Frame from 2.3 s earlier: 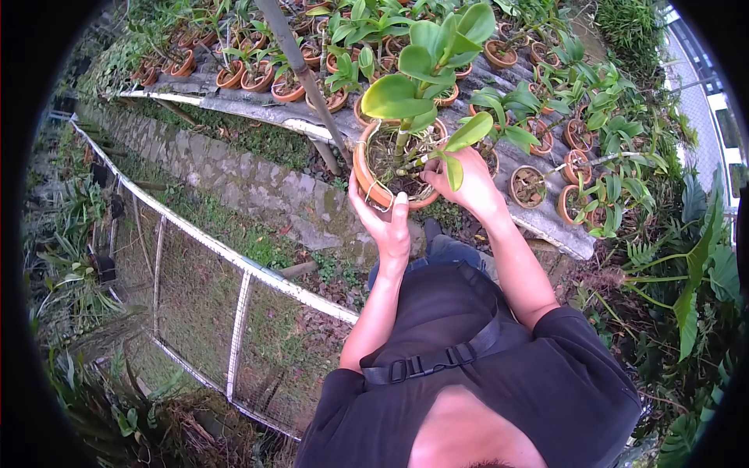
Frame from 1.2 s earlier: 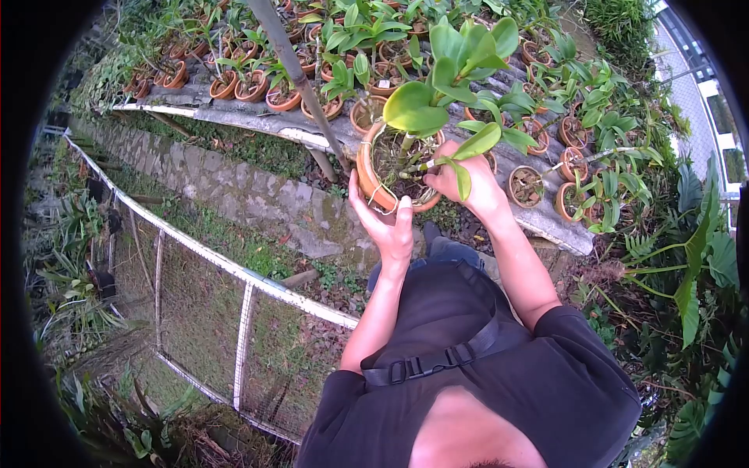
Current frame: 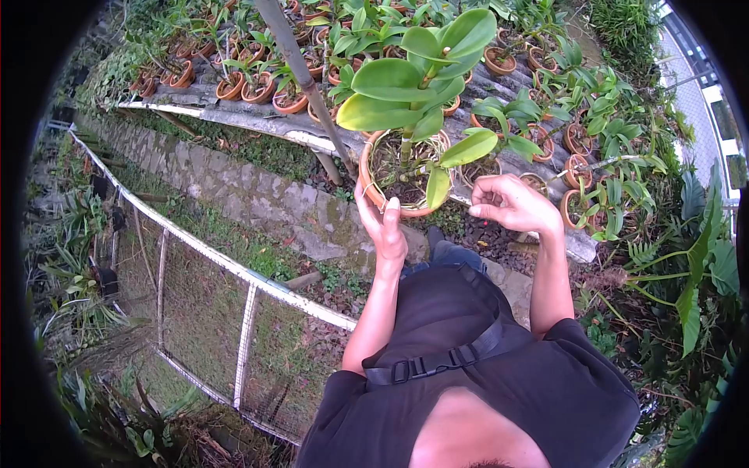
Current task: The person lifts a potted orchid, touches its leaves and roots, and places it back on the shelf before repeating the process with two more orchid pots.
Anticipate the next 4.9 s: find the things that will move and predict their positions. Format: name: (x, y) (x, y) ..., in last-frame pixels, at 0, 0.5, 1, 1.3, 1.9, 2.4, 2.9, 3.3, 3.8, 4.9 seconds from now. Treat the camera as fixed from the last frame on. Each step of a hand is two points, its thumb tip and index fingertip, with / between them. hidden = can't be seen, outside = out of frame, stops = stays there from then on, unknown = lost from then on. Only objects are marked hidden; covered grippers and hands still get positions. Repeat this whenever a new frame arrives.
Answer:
terracotta orchid pot with rounded leaves and white roots: (405, 171) (407, 168) (416, 176) (417, 185) (403, 179) (401, 180) (395, 179) (389, 182) (397, 190) (380, 204)
left hand: (395, 199)/(369, 170) (408, 202)/(364, 165) (367, 200)/(371, 168) (378, 201)/(364, 183) (386, 187)/(369, 166) (386, 191)/(372, 173) (389, 192)/(360, 182) (376, 191)/(359, 173) (375, 192)/(367, 168) (334, 215)/(334, 196)
right hand: (473, 212)/(480, 204) (429, 194)/(437, 157) (456, 183)/(447, 153) (454, 188)/(445, 157) (428, 197)/(427, 170) (437, 195)/(434, 177) (418, 203)/(414, 193) (438, 199)/(440, 177) (420, 204)/(417, 191) (466, 205)/(471, 201)

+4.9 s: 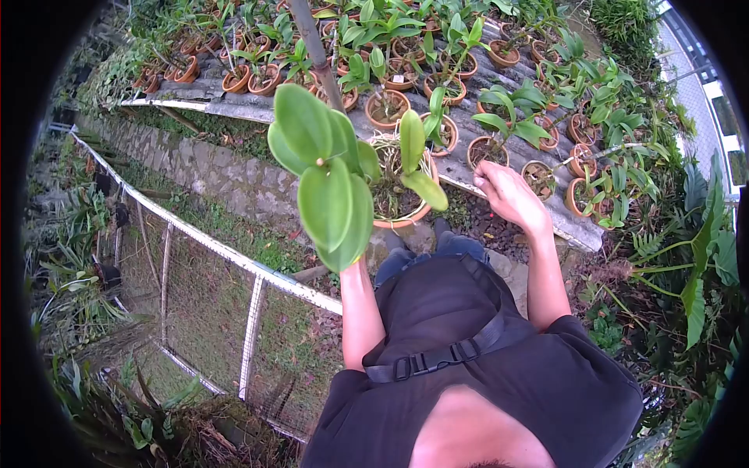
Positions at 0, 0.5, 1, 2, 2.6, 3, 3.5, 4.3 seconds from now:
terracotta orchid pot with rounded leaves and white roots: (394, 181) (391, 194) (410, 186) (517, 47) (520, 50) (515, 52) (511, 24) (421, 73)
left hand: (349, 192)/(348, 175) (337, 206)/(344, 191) (361, 184)/(372, 172) (384, 88)/(385, 97) (342, 102)/(327, 106) (341, 106)/(332, 108) (407, 61)/(405, 75) (399, 68)/(398, 73)
right hand: (480, 182)/(485, 177) (456, 183)/(461, 166) (445, 180)/(446, 155) (536, 63)/(534, 63) (521, 60)/(520, 60) (515, 60)/(517, 61) (527, 38)/(530, 40) (480, 66)/(475, 69)

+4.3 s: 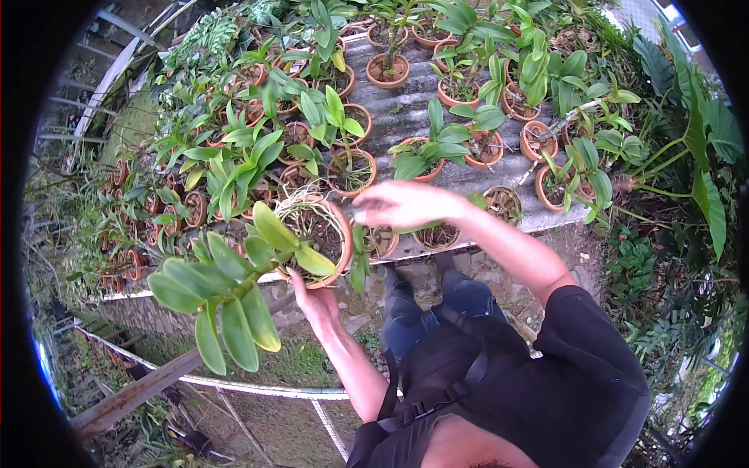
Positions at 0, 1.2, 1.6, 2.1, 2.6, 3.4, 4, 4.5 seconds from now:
terracotta orchid pot with rounded leaves and white roots: (310, 241) (304, 274) (306, 272) (303, 269) (302, 268) (311, 277) (306, 287) (310, 284)
left hand: (286, 271)/(291, 252) (285, 295)/(286, 283) (288, 295)/(289, 282) (283, 293)/(285, 282) (287, 306)/(283, 290) (291, 306)/(295, 287) (286, 311)/(289, 298) (292, 307)/(290, 295)
right hand: (359, 222)/(358, 205) (404, 117)/(400, 114) (402, 106)/(400, 103) (392, 98)/(394, 91) (380, 176)/(373, 167) (385, 128)/(380, 123) (388, 124)/(385, 122) (383, 130)/(382, 123)

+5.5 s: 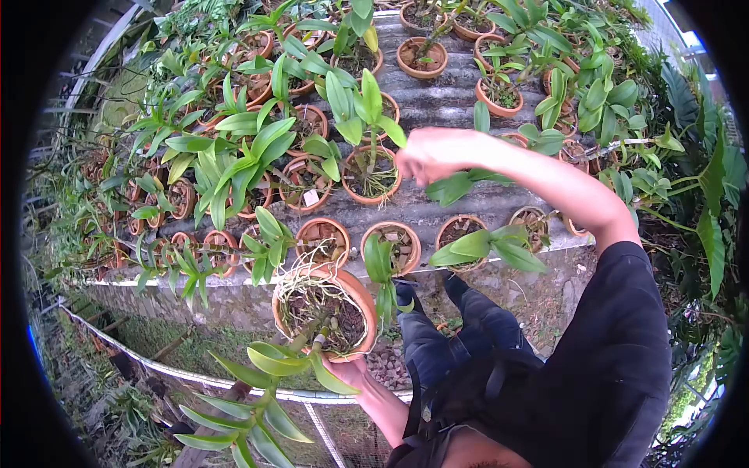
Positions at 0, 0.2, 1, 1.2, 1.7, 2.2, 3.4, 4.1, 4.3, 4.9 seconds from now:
terracotta orchid pot with rounded leaves and white roots: (324, 312) (326, 312) (324, 310) (323, 309) (346, 246) (520, 112) (434, 101) (436, 111) stops
right hand: (426, 181)/(413, 175) (446, 257)/(427, 251) (424, 130)/(427, 124) (427, 118)/(424, 114) (421, 128)/(409, 107) (583, 119)/(542, 91) (576, 118)/(563, 108) (568, 139)/(560, 122) (565, 143)/(557, 126) (550, 206)/(548, 191)

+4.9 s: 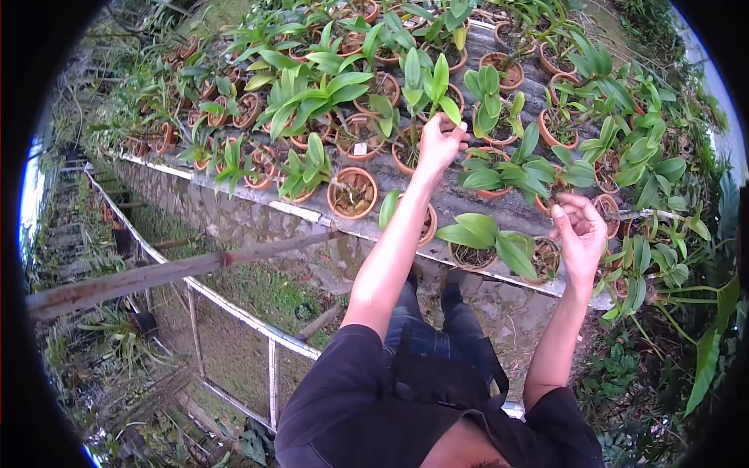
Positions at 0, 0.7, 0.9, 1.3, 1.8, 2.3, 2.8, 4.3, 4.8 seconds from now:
terracotta orchid pot with long leaves and white tag: (359, 137) (359, 137) (359, 137) (359, 137) (359, 137) (363, 138) (362, 141) (352, 159) (378, 152)
left hand: (465, 123)/(461, 118) (329, 241)/(334, 242) (364, 234)/(366, 227) (375, 219)/(373, 219) (355, 217)/(357, 216) (346, 225)/(347, 224) (355, 212)/(350, 208) (354, 205)/(349, 199) (345, 219)/(340, 211)
right hand: (555, 208)/(557, 196) (374, 242)/(378, 230) (385, 231)/(389, 215) (376, 182)/(386, 170) (368, 155)/(372, 162) (375, 147)/(373, 152) (375, 149)/(373, 153) (382, 180)/(413, 167) (404, 179)/(421, 173)

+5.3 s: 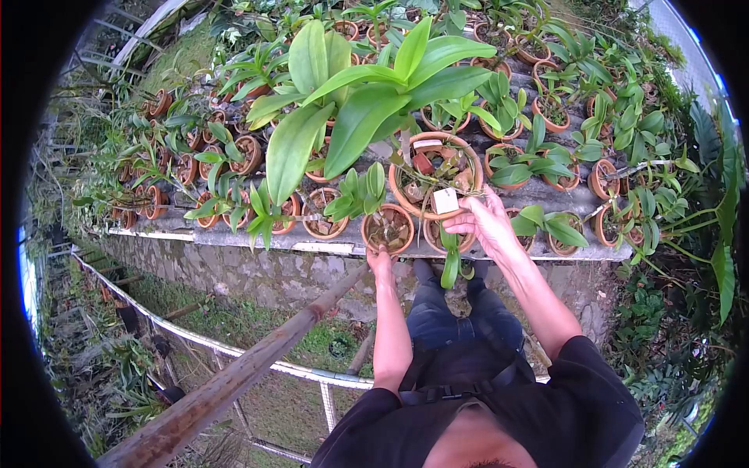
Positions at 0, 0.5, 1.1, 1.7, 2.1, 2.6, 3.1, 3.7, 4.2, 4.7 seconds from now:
terracotta orchid pot with long leaves and white tag: (435, 175) (450, 226) (559, 301) (582, 326) (583, 338) (582, 337) (573, 326) (582, 333) (575, 332) (576, 342)
left hand: (381, 244)/(374, 239) (379, 257)/(384, 241) (492, 301)/(487, 271) (549, 327)/(526, 295) (555, 333)/(522, 309) (552, 333)/(524, 309) (533, 336)/(510, 308) (539, 341)/(526, 311) (540, 337)/(518, 306) (544, 340)/(519, 313)
right hand: (464, 199)/(464, 186) (474, 245)/(472, 224) (567, 305)/(555, 280) (609, 334)/(618, 328) (596, 326)/(584, 326) (601, 328)/(606, 321) (655, 282)/(653, 277) (600, 302)/(600, 291) (604, 346)/(605, 342) (584, 336)/(585, 331)

